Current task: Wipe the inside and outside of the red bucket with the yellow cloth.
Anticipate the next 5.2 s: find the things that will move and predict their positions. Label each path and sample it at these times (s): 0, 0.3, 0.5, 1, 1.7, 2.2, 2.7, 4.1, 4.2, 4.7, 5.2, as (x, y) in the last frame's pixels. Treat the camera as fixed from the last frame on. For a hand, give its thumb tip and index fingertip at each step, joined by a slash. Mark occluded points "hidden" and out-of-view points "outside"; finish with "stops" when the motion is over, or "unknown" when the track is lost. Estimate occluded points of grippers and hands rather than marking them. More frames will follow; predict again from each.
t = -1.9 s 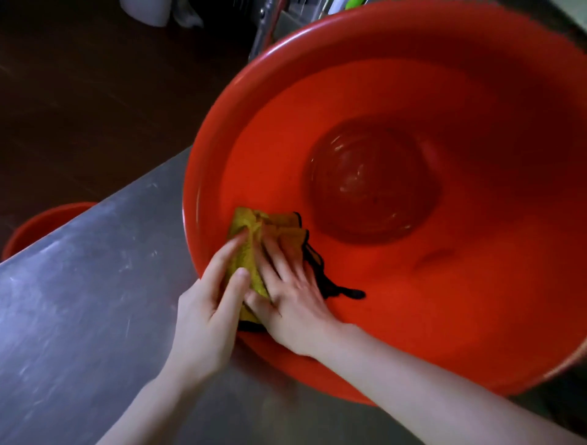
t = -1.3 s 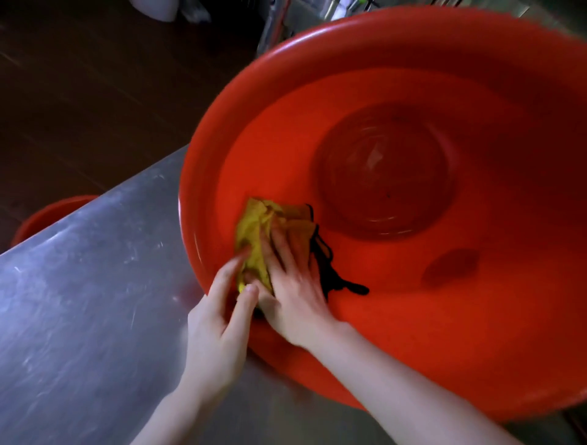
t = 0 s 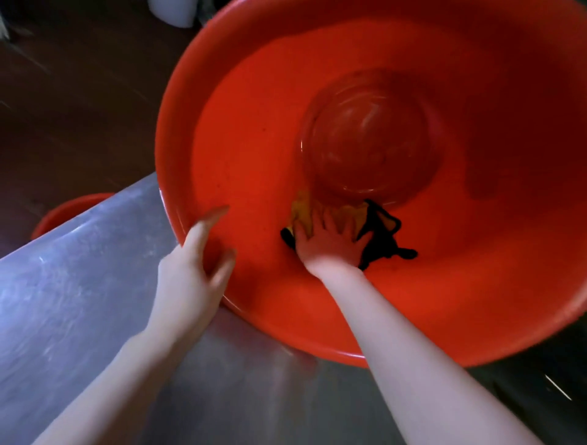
red plastic bucket with wire handle: (376, 170) (376, 174) (371, 170) (373, 168) (375, 175) (354, 151) (348, 144) (384, 174) (381, 168) (374, 159) (369, 159)
yellow cloth with black trim: (335, 225) (264, 246) (310, 207) (282, 222) (294, 226) (305, 198) (301, 185) (265, 230) (293, 219) (262, 226) (305, 213)
left hand: (230, 255)/(226, 209) (219, 239)/(226, 212) (222, 237)/(227, 209) (222, 230)/(224, 207) (210, 231)/(216, 192) (204, 228)/(209, 192) (209, 225)/(214, 193) (211, 225)/(221, 187) (215, 224)/(221, 185) (223, 217)/(227, 185) (214, 223)/(219, 188)
right hand: (296, 224)/(315, 205) (234, 271)/(241, 218) (282, 202)/(300, 182) (254, 222)/(277, 190) (260, 234)/(273, 201) (276, 193)/(293, 177) (287, 170)/(302, 157) (236, 260)/(244, 210) (267, 228)/(283, 194) (227, 248)/(244, 204) (270, 215)/(290, 193)

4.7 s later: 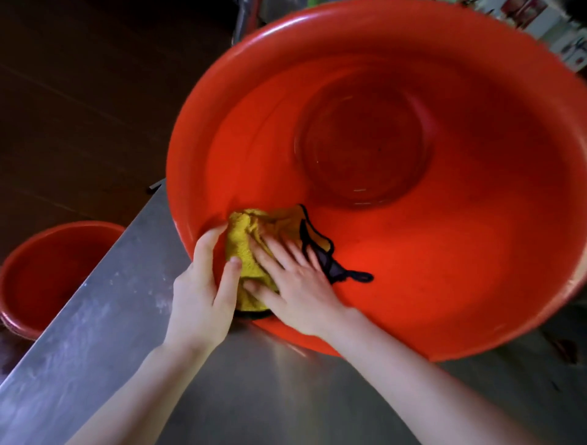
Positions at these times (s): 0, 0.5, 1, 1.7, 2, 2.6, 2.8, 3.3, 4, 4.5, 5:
red plastic bucket with wire handle: (376, 179) (367, 173) (454, 201) (556, 179) (513, 135) (466, 84) (466, 85) (459, 109) (470, 107) (475, 104) (463, 104)
yellow cloth with black trim: (273, 255) (301, 220) (347, 237) (371, 195) (389, 164) (324, 149) (322, 146) (308, 142) (303, 144) (337, 142) (304, 136)
left hand: (237, 259)/(234, 228) (225, 263)/(224, 229) (278, 203)/(305, 152) (432, 66)/(514, 2) outside outside outside outside outside outside outside
right hand: (246, 286)/(249, 236) (269, 231)/(280, 202) (331, 234)/(335, 210) (378, 174)/(378, 160) (415, 148)/(413, 135) (298, 158)/(313, 135) (280, 154)/(300, 131) (274, 163)/(279, 131) (279, 180)/(270, 144) (306, 126)/(331, 120) (280, 158)/(281, 124)

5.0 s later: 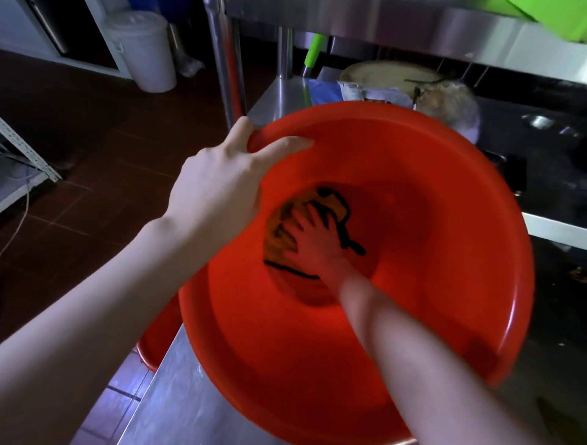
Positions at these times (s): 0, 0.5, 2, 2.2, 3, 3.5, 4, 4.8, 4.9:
red plastic bucket with wire handle: (367, 266) (333, 256) (314, 261) (317, 256) (310, 262) (321, 259) (307, 265) (317, 265) (318, 271)
yellow cloth with black trim: (305, 229) (340, 268) (331, 237) (318, 258) (321, 246) (291, 257) (335, 231) (328, 289) (358, 265)
left hand: (248, 176)/(302, 132) (229, 202)/(273, 148) (197, 236)/(223, 170) (193, 232)/(221, 168) (189, 234)/(215, 173) (191, 236)/(219, 174) (190, 243)/(216, 178) (190, 258)/(219, 189) (192, 269)/(221, 196)
right hand: (285, 254)/(284, 223) (322, 273)/(347, 255) (316, 260)/(320, 231) (311, 274)/(297, 258) (325, 264)/(304, 255) (287, 279)/(269, 269) (329, 252)/(325, 230) (295, 297)/(306, 295) (334, 288)/(342, 282)

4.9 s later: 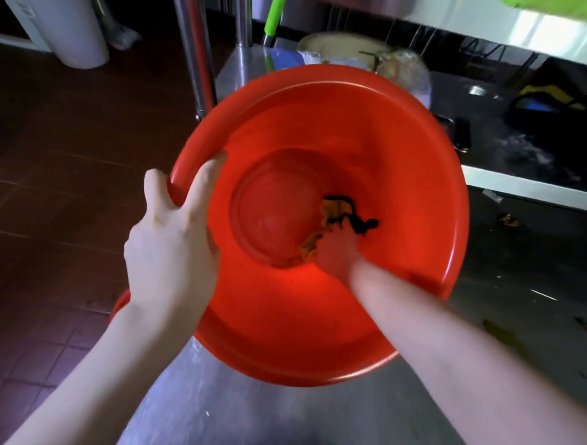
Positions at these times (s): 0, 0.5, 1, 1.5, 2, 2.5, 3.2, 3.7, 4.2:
red plastic bucket with wire handle: (312, 220) (325, 223) (320, 227) (316, 230) (303, 222) (274, 225) (340, 369) (332, 433) (291, 423)
yellow cloth with black trim: (335, 225) (261, 250) (341, 206) (293, 180) (278, 252) (319, 237) (567, 413) outside (223, 377)
left hand: (189, 232)/(213, 155) (197, 223)/(218, 151) (198, 228)/(214, 157) (190, 227)/(206, 160) (179, 223)/(188, 152) (181, 247)/(169, 179) outside/(286, 381) (249, 396)/outside (121, 358)/(136, 388)
right hand: (315, 248)/(321, 243) (241, 258)/(240, 260) (327, 224)/(328, 207) (281, 200)/(273, 176) (274, 268)/(255, 257) (339, 249)/(311, 212) outside outside (156, 433)/(165, 334)

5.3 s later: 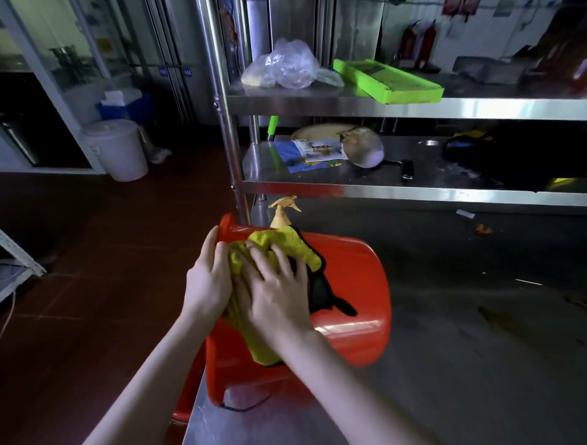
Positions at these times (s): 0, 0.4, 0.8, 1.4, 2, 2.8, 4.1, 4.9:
red plastic bucket with wire handle: (307, 307) (295, 309) (300, 301) (316, 298) (325, 294) (360, 271) (345, 292) (334, 299)
yellow cloth with black trim: (273, 280) (354, 290) (339, 287) (303, 272) (293, 269) (332, 259) (396, 276) (330, 268)
left hand: (222, 238)/(217, 221) (227, 243)/(220, 224) (244, 252)/(238, 228) (245, 260)/(243, 231) (241, 281)/(246, 256) (298, 257)/(293, 229) (292, 236)/(276, 216) (270, 266)/(264, 236)
right hand: (235, 276)/(238, 258) (348, 258)/(349, 267) (326, 268)/(330, 274) (285, 247)/(290, 250) (260, 254)/(266, 247) (305, 249)/(308, 239) (394, 240)/(396, 242) (304, 248)/(309, 250)

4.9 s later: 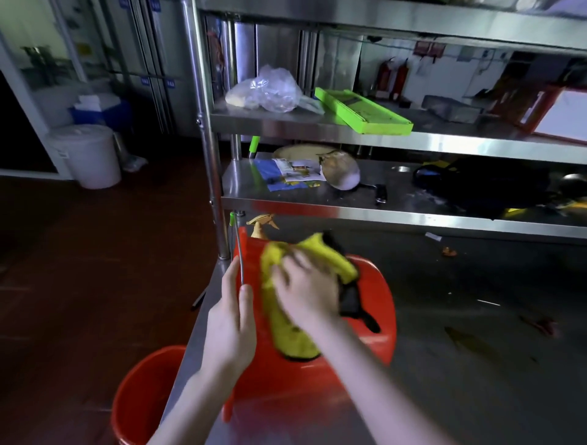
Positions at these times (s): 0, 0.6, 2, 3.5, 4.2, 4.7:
red plastic bucket with wire handle: (307, 321) (291, 328) (296, 320) (292, 317) (287, 309) (300, 303)
yellow cloth with black trim: (305, 289) (317, 285) (355, 303) (351, 301) (340, 286) (283, 299)
left hand: (245, 287)/(240, 255) (232, 302)/(232, 270) (229, 279)/(226, 248) (240, 276)/(222, 228) (241, 326)/(222, 281) (250, 247)/(217, 218)
right hand: (279, 268)/(284, 270) (289, 248)/(294, 253) (352, 265)/(354, 269) (343, 266)/(345, 270) (319, 253)/(324, 254) (250, 300)/(254, 271)

